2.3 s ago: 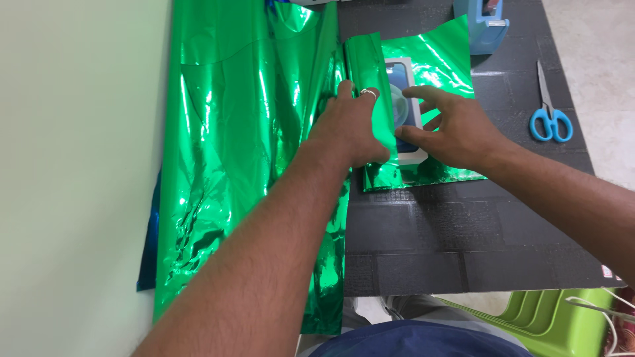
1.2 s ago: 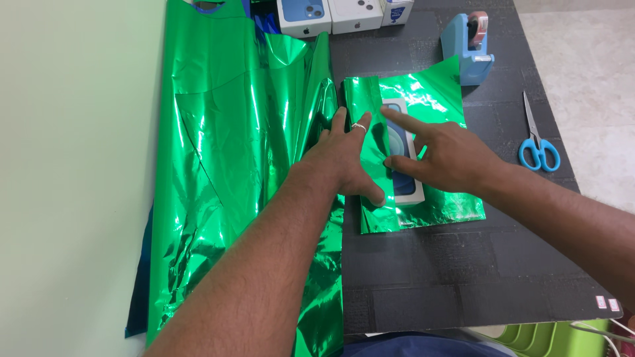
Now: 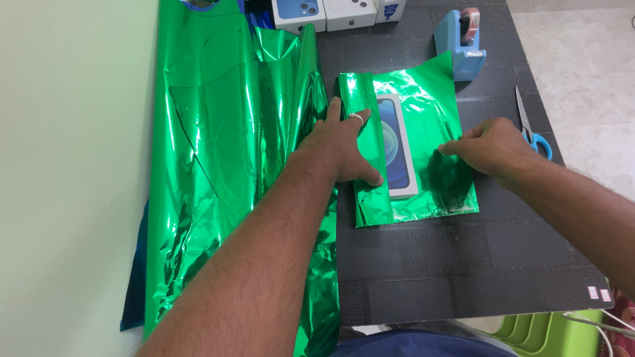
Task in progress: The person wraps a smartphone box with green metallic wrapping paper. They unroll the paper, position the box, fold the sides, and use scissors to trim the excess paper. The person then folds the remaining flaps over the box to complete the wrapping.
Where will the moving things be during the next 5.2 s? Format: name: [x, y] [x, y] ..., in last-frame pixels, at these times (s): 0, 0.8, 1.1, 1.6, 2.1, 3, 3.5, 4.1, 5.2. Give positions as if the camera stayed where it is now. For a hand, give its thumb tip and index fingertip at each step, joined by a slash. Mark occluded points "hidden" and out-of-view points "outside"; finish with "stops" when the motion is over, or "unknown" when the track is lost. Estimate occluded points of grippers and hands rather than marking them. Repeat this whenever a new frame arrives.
white smartphone box with blue screen picture: [393, 146] [395, 143] hidden hidden hidden hidden [457, 129] [431, 136] [416, 148]
cut piece of green metallic wrapping paper: [412, 144] [391, 145] [384, 140] [381, 135] [377, 130] [426, 121] [439, 132] [429, 151] [435, 159]
left hand: [372, 192]/[366, 108] [379, 188]/[368, 105] [375, 185]/[364, 104] [363, 137]/[343, 75] [342, 141]/[343, 108] [418, 150]/[412, 105] [418, 143]/[420, 95] [403, 98]/[403, 100] [395, 92]/[399, 91]
right hand: [444, 150]/[463, 152] [404, 147]/[428, 100] [393, 149]/[397, 128] [386, 162]/[391, 132] [362, 180]/[386, 151] [470, 155]/[445, 133] [500, 148]/[529, 109] [451, 194]/[441, 148] [438, 180]/[417, 110]

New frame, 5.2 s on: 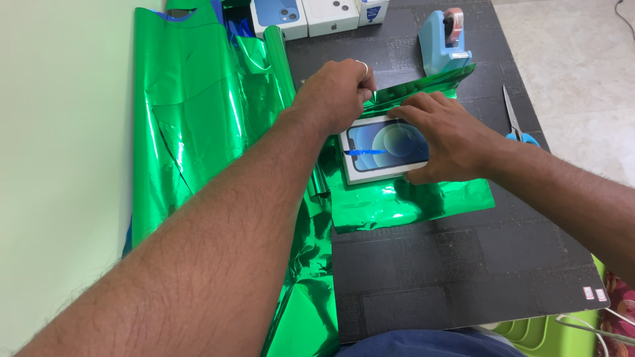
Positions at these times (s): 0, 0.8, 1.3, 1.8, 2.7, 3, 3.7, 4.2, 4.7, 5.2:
white smartphone box with blue screen picture: [390, 149] [409, 155] [403, 159] [397, 166] stops
large green metallic wrapping paper sheet: [218, 174] [218, 174] [218, 174] [218, 190] [214, 187] [210, 189] [169, 195] [164, 193] [161, 119] [177, 182]
large blue metallic wrapping paper sheet: [128, 238] [128, 238] [128, 238] [128, 238] [128, 238] [128, 238] [128, 238] [201, 195] [196, 202] [196, 202]
small curled blue metallic paper piece: [238, 27] [238, 27] [238, 27] [238, 27] [238, 27] [238, 27] [238, 27] [238, 27] [218, 45] [225, 46]
left hand: [365, 93]/[369, 92] [378, 152]/[382, 152] [373, 167]/[373, 149] [334, 153]/[327, 147] [244, 138]/[225, 108] [237, 139]/[209, 155] [176, 147]/[152, 132] [184, 159]/[172, 152] [196, 142]/[151, 143] [209, 132]/[166, 132]
right hand: [412, 179]/[389, 111] [430, 168]/[432, 130] [428, 162]/[427, 150] [420, 173]/[428, 156] [412, 166]/[431, 162] [413, 163]/[428, 159] [413, 166]/[425, 159] stops

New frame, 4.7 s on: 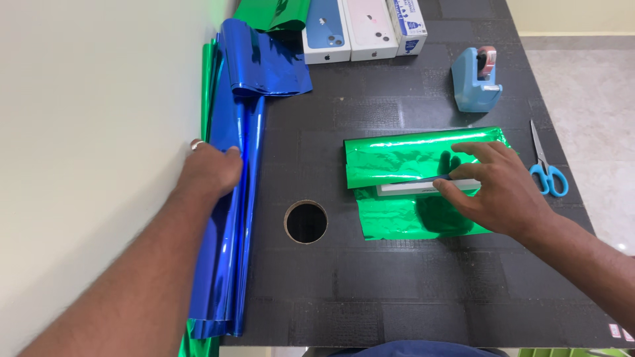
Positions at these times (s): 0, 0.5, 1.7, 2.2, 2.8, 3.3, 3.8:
white smartphone box with blue screen picture: [423, 186] [422, 186] [428, 178] [426, 181] [436, 183] [446, 187] [445, 189]
large green metallic wrapping paper sheet: [205, 124] [216, 183] [231, 181] stops
large blue metallic wrapping paper sheet: [230, 203] [234, 203] [289, 164] stops
small curled blue metallic paper piece: [266, 61] [273, 63] [306, 54] stops
left hand: [233, 147]/[191, 145] [247, 140]/[208, 136] [386, 180]/[394, 171] [389, 185]/[391, 179] [418, 185]/[410, 183] [415, 190]/[415, 182] [415, 193]/[421, 172]
right hand: [440, 188]/[451, 182] [438, 187]/[449, 183] [447, 191]/[450, 170] [453, 186]/[453, 176] [450, 193]/[451, 179] [488, 111]/[516, 95] [487, 98]/[509, 92]

